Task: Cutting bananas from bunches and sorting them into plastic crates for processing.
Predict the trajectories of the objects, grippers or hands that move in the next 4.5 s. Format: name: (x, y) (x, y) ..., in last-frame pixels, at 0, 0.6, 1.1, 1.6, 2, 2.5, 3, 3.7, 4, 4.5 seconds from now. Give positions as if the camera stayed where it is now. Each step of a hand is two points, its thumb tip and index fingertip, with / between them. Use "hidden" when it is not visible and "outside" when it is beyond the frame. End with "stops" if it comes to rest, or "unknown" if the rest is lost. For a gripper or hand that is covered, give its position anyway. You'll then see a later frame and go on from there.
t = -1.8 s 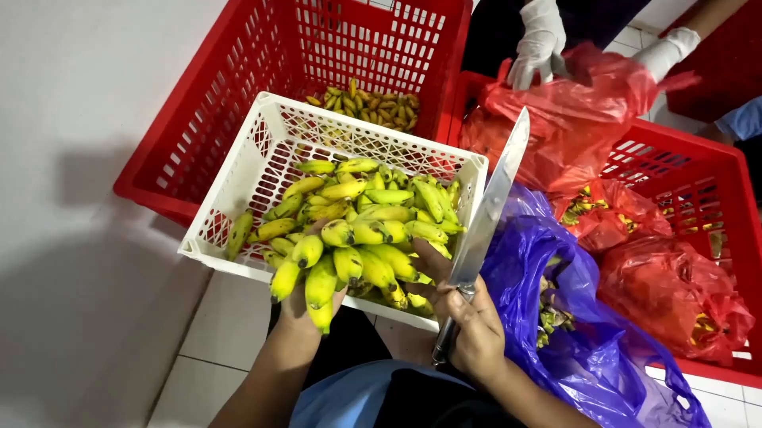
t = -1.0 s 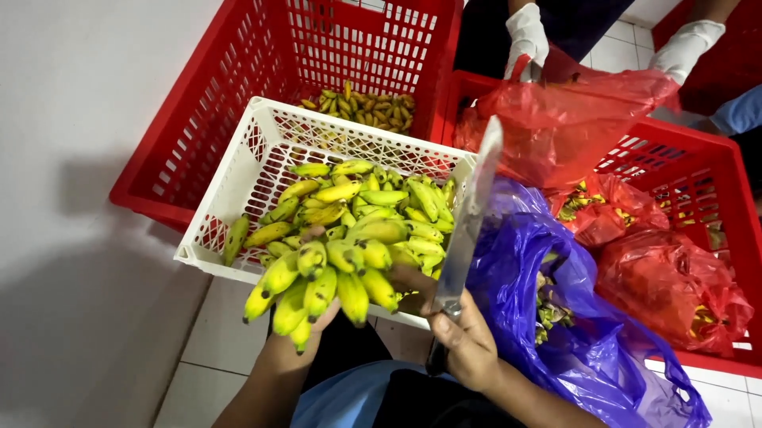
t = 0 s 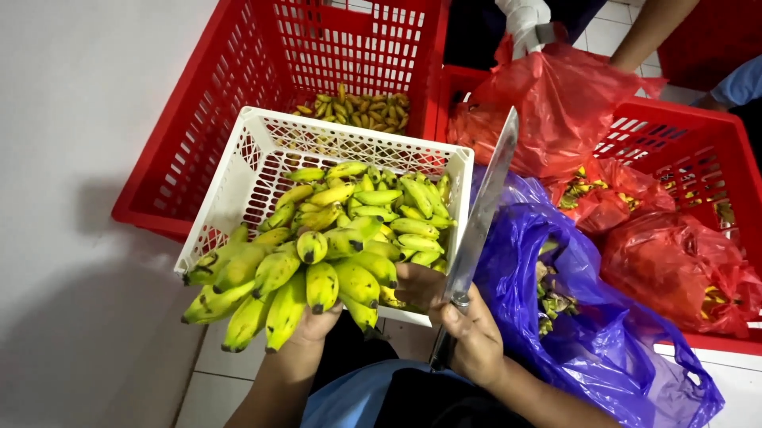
large kitchen knife: (477, 234) (476, 236) (473, 237) (471, 237) (470, 235) (495, 219) (369, 267) (368, 245) (387, 231) (397, 227)
green banana bunch on its stalk: (295, 279) (296, 285) (296, 282) (296, 275) (297, 275) (299, 229) (334, 218) (360, 237) (368, 237) (375, 233)
left hand: (296, 263)/(310, 247) (291, 262)/(306, 248) (287, 263)/(303, 250) (287, 263)/(303, 252) (284, 263)/(300, 254) (278, 246)/(293, 234) (317, 250)/(291, 226) (358, 262)/(327, 234) (359, 252)/(336, 226) (373, 244)/(345, 224)
right hand: (447, 312)/(431, 301) (447, 316)/(429, 307) (444, 314)/(429, 307) (446, 313)/(423, 276) (443, 314)/(425, 301) (461, 288)/(446, 274) (401, 316)/(403, 302) (407, 297)/(411, 275) (416, 287)/(426, 272) (418, 279)/(433, 274)

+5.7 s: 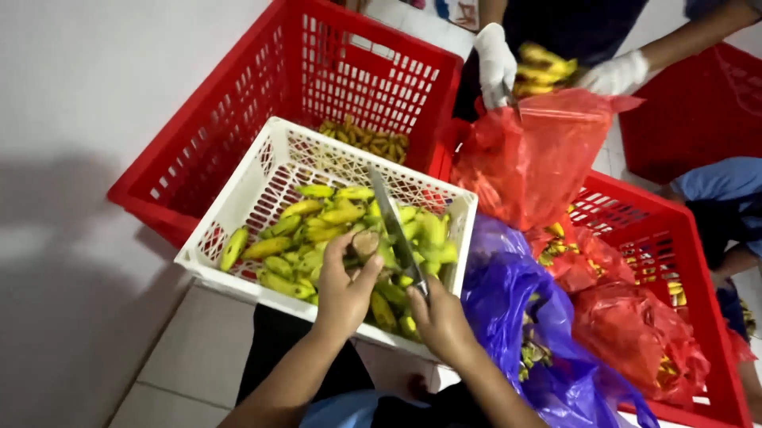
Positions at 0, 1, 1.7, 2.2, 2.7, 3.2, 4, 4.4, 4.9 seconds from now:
large kitchen knife: (399, 240) (458, 297) (401, 248) (382, 257) (399, 264) (394, 258) (377, 254) (369, 251) (371, 255)
green banana bunch on its stalk: (387, 253) (379, 264) (382, 264) (384, 268) (379, 266) (388, 260) (371, 261) (371, 259) (365, 259)
left hand: (378, 263)/(356, 237) (367, 282)/(348, 257) (367, 280)/(352, 250) (376, 293)/(349, 263) (366, 285)/(353, 267) (383, 290)/(365, 261) (357, 283)/(352, 260) (355, 281)/(344, 254) (348, 282)/(346, 255)
right hand: (413, 295)/(417, 290) (442, 330)/(447, 314) (411, 308)/(415, 296) (399, 315)/(405, 303) (412, 317)/(412, 304) (417, 316)/(421, 299) (403, 310)/(407, 293) (391, 302)/(401, 294) (397, 308)/(398, 292)

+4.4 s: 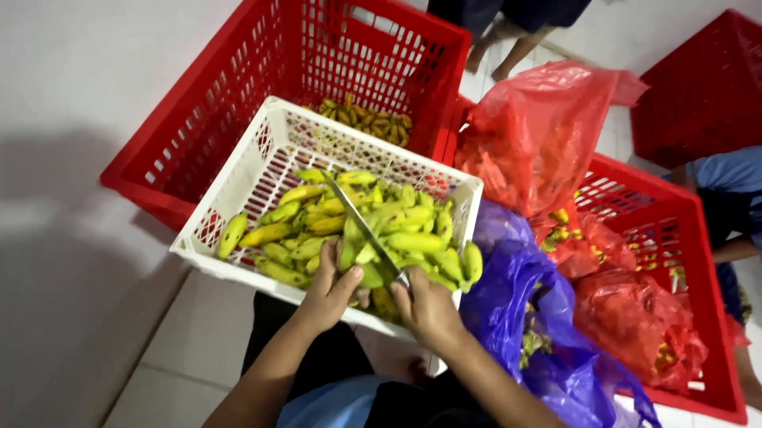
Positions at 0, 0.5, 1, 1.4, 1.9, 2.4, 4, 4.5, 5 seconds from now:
large kitchen knife: (371, 238) (373, 242) (381, 237) (410, 236) (417, 220) (416, 224) (420, 236) stops
green banana bunch on its stalk: (374, 246) (367, 246) (359, 251) (360, 249) (350, 242) (350, 237) (344, 238) (341, 237) (341, 244)
left hand: (357, 268)/(346, 241) (350, 269)/(349, 242) (344, 272)/(342, 246) (347, 271)/(343, 241) (343, 258)/(330, 235) (342, 253)/(332, 232) (336, 250)/(327, 228) (333, 251)/(325, 227) (340, 261)/(324, 230)
right hand: (393, 290)/(403, 281) (400, 295)/(401, 280) (404, 295)/(400, 289) (420, 293)/(411, 284) (433, 271)/(440, 244) (431, 252)/(450, 233) unknown

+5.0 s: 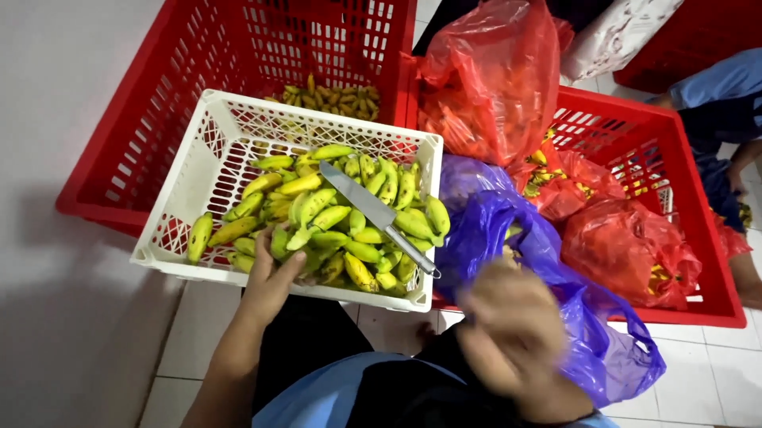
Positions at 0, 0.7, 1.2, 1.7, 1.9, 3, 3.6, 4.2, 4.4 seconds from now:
large kitchen knife: (377, 216) (402, 231) (345, 231) (312, 265) (295, 268) (268, 296) (242, 282) (252, 274) (262, 286)
green banana bunch on its stalk: (301, 235) (307, 228) (318, 233) (269, 276) (241, 295) (243, 298) (247, 298) (245, 304) (246, 307)
left hand: (301, 254)/(282, 224) (301, 244)/(301, 229) (322, 251)/(307, 221) (271, 294)/(268, 268) (246, 308)/(231, 284) (263, 314)/(225, 289) stops
right hand: (456, 323)/(472, 311) (405, 242)/(405, 216) (384, 288)/(389, 264) (363, 309)/(362, 284) (349, 312)/(345, 285) (312, 322)/(331, 299) (296, 310)/(310, 291) (307, 297)/(318, 283) (315, 305)/(326, 291)

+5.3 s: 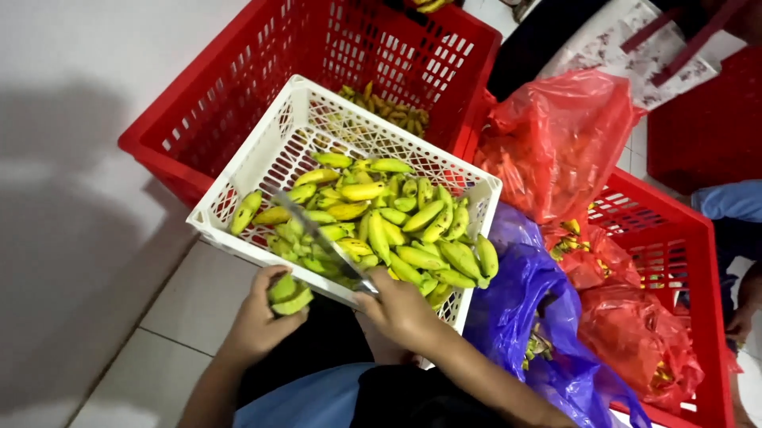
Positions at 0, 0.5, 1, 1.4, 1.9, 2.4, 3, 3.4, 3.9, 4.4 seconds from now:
large kitchen knife: (330, 246) (712, 337) (700, 383) (544, 309) (508, 270) (489, 260) (463, 199) (426, 141) (406, 150) (380, 130)
green banana bunch on its stalk: (289, 294) (458, 283) (556, 318) hidden hidden hidden hidden hidden hidden hidden
white plastic crate: (351, 212) (351, 212) (351, 212) (351, 212) (349, 209) (350, 215) (328, 205) (327, 179) (332, 193) (318, 153)
left hand: (302, 316)/(286, 270) (452, 321)/(471, 265) (563, 348)/(573, 337) (392, 270)/(397, 239) (216, 235)/(200, 216) (223, 213)/(221, 205) (211, 214)/(205, 211) (230, 177)/(226, 180) (249, 187)/(243, 187) (342, 135)/(345, 145)
right hand: (364, 301)/(368, 283) (632, 368)/(634, 367) (645, 415)/(644, 411) (515, 342)/(515, 346) (477, 297)/(469, 292) (452, 298)/(466, 279) (442, 241)/(450, 224) (411, 170)/(420, 173) (397, 165)/(409, 170) (369, 147)/(384, 150)

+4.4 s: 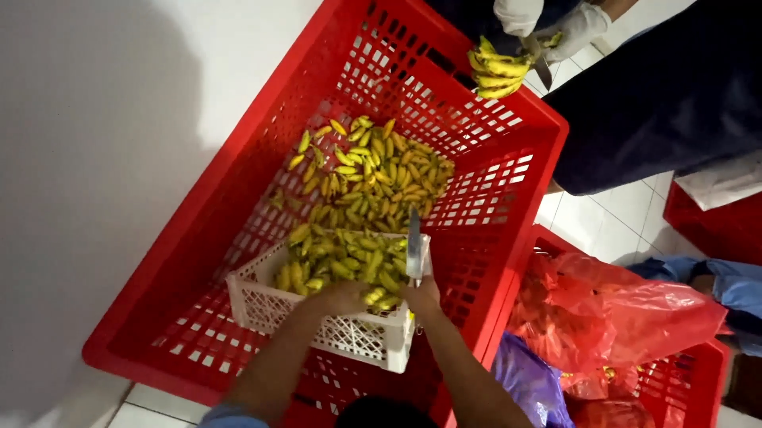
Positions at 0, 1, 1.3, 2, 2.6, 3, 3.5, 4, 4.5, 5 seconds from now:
large kitchen knife: (414, 256) (449, 294) (463, 320) outside outside outside outside outside outside outside
white plastic crate: (333, 295) (354, 308) (357, 290) (396, 378) outside outside outside outside outside outside
purple plastic bag of scraps: (527, 383) (527, 383) (527, 383) (527, 383) (527, 383) (527, 383) (527, 383) outside (456, 416) outside
left hand: (369, 303)/(370, 294) (321, 333)/(317, 321) (289, 333)/(292, 323) outside outside outside outside outside outside outside
right hand: (398, 285)/(414, 279) (428, 305)/(428, 302) (441, 330)/(439, 323) outside outside outside outside outside outside outside

